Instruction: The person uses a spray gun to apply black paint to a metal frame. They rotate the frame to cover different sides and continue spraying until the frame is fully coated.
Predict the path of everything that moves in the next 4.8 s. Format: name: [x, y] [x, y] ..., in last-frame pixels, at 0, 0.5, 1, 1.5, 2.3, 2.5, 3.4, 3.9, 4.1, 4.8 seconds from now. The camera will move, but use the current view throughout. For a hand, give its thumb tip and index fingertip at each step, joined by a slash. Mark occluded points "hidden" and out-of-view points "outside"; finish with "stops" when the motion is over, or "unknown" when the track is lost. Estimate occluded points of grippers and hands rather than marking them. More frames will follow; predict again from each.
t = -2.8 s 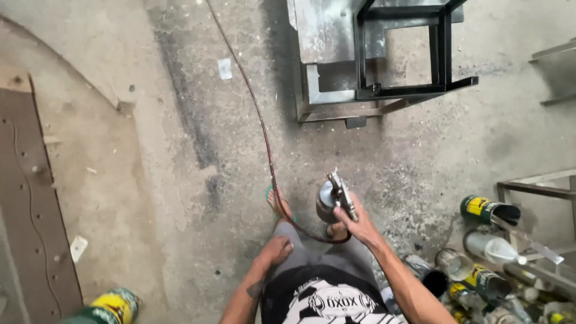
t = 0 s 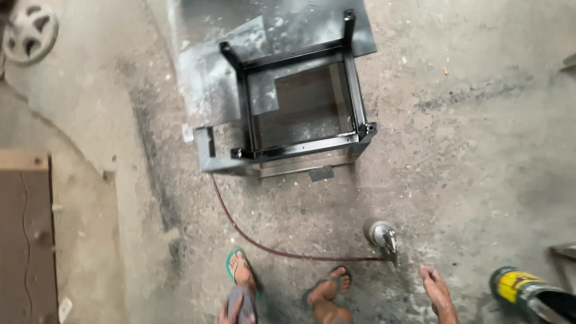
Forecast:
black and white metal frame: [299, 99] [299, 99] [299, 99] [299, 99] [296, 94] [299, 97] [301, 96] [298, 68] [283, 37] [266, 50]
left hand: [254, 312]/[242, 286] [181, 229]/[199, 235] [224, 126]/[239, 137] [225, 116]/[249, 128] [220, 99]/[247, 110] [217, 101]/[250, 109] [225, 98]/[246, 107] [189, 73]/[218, 89] [153, 57]/[195, 61] [141, 27]/[189, 37]
right hand: [420, 265]/[420, 268] [446, 243]/[439, 247] [403, 93]/[396, 106] [368, 46]/[361, 71] [373, 51]/[353, 72] [380, 56]/[358, 78] [374, 65]/[365, 69] [397, 16]/[373, 41] outside/[371, 6] outside

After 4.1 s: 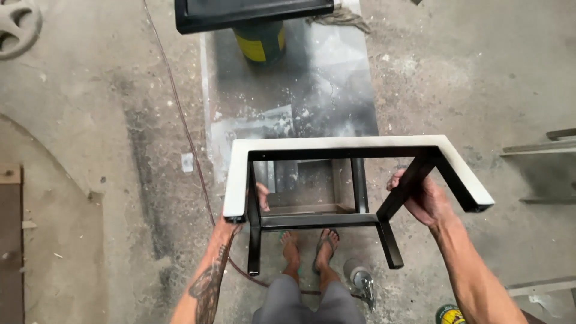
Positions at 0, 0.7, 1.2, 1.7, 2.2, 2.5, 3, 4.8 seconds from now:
black and white metal frame: [335, 189] [331, 214] [331, 223] [322, 176] [317, 163] [316, 162] [313, 165] [315, 180]
left hand: [243, 204]/[265, 194] [241, 187]/[269, 186] [238, 179]/[266, 172] [232, 140]/[266, 131] [237, 147]/[267, 128] [239, 151]/[265, 131] [239, 157]/[264, 138] [248, 200]/[263, 177]
right hand: [419, 168]/[396, 174] [420, 184]/[387, 183] [412, 197]/[378, 183] [394, 157]/[369, 144] [380, 148]/[360, 131] [376, 151]/[361, 134] [372, 157]/[359, 140] [377, 195]/[374, 171]

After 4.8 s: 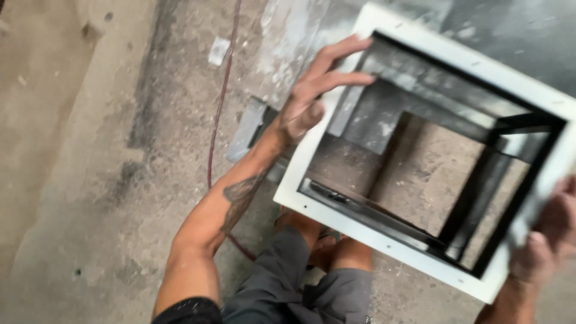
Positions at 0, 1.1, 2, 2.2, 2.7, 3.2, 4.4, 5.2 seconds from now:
metal paint spray gun: [359, 307] [359, 307] [353, 294] [341, 295] outside outside outside outside
red air hose: [212, 171] [212, 171] [212, 171] [211, 202] outside outside outside outside
left hand: [322, 107]/[371, 82] outside/[258, 278] [255, 313]/[265, 271] [261, 308]/[264, 275] outside outside outside [194, 241]/[212, 235]
right hand: [534, 241]/[565, 198] outside [352, 305]/[350, 315] [338, 299]/[344, 305] outside outside outside outside

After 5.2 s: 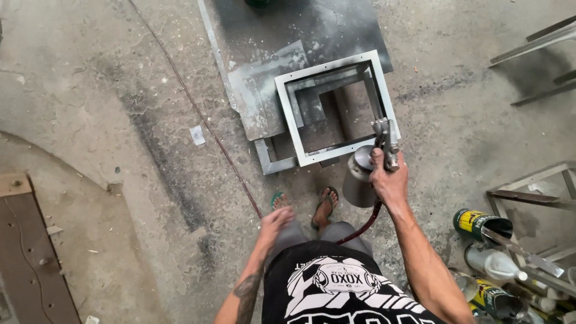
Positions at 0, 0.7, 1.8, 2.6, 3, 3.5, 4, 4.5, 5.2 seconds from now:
metal paint spray gun: [372, 164] [319, 168] [386, 156] [346, 153] [338, 148] [331, 159] [329, 190] [324, 140] [342, 203]
red air hose: [252, 200] [238, 211] [278, 190] [242, 182] [238, 185] [232, 181] [230, 181] [225, 174] [238, 175]
left hand: [287, 210]/[290, 206] [265, 243]/[268, 241] [275, 226]/[279, 228] [230, 224]/[233, 231] [245, 224]/[249, 224] [217, 212]/[221, 212] [214, 197]/[216, 202] [206, 208]/[201, 214] [221, 192]/[223, 194]
right hand: [371, 148]/[374, 160] [312, 159]/[318, 146] [388, 140]/[392, 137] [337, 147]/[345, 146] [329, 143]/[337, 150] [323, 151]/[331, 161] [329, 179]/[335, 184] [315, 137]/[323, 139] [345, 186]/[352, 202]

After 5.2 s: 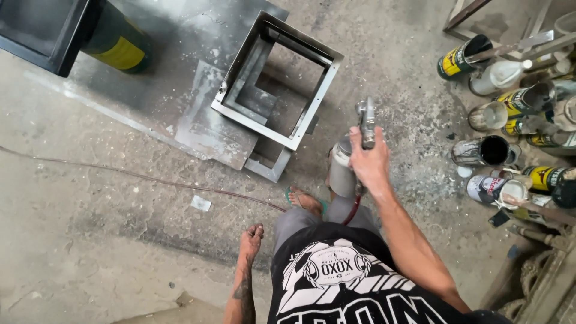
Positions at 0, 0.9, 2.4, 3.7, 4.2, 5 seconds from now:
metal paint spray gun: [354, 144] [347, 109] [320, 84] [329, 141] [389, 135] [425, 84]
red air hose: [261, 202] [240, 216] [237, 227] [265, 256] [366, 207] [379, 208]
left hand: [260, 226]/[263, 225] [267, 235]/[271, 238] [277, 237]/[280, 236] [302, 236]/[301, 232] [425, 170]/[415, 170] [372, 199]/[359, 200]
right hand: [344, 130]/[360, 136] [359, 74]/[356, 94] [310, 46]/[317, 68] [325, 123]/[343, 145] [388, 128]/[383, 133] [415, 62]/[441, 79]

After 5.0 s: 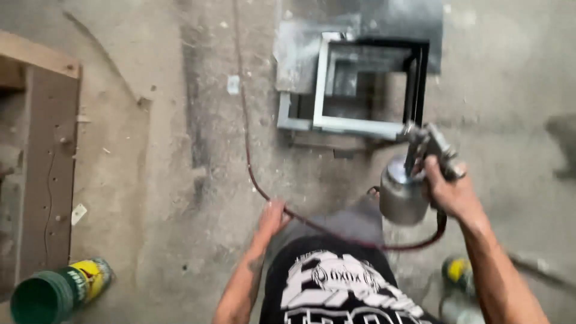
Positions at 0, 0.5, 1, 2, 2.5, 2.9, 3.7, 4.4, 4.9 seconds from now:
metal paint spray gun: [412, 176] [463, 136] [454, 137] [453, 135] [436, 141] [441, 95] [432, 165] [378, 203] [385, 215]
red air hose: [284, 210] [350, 215] [357, 209] [358, 206] [355, 209] [348, 205] [347, 219] [275, 230] [269, 228]
left hand: [290, 216]/[285, 206] [337, 215]/[332, 208] [347, 214]/[341, 208] [349, 212]/[342, 204] [346, 214]/[343, 209] [339, 212]/[334, 208] [338, 221]/[335, 215] [274, 234]/[274, 226] [269, 233]/[268, 226]
right hand: [427, 154]/[423, 188] [466, 109]/[476, 138] [442, 119]/[460, 140] [439, 117]/[457, 137] [423, 122]/[438, 134] [431, 70]/[436, 91] [421, 162]/[426, 164] [374, 186]/[380, 195] [385, 197]/[386, 209]

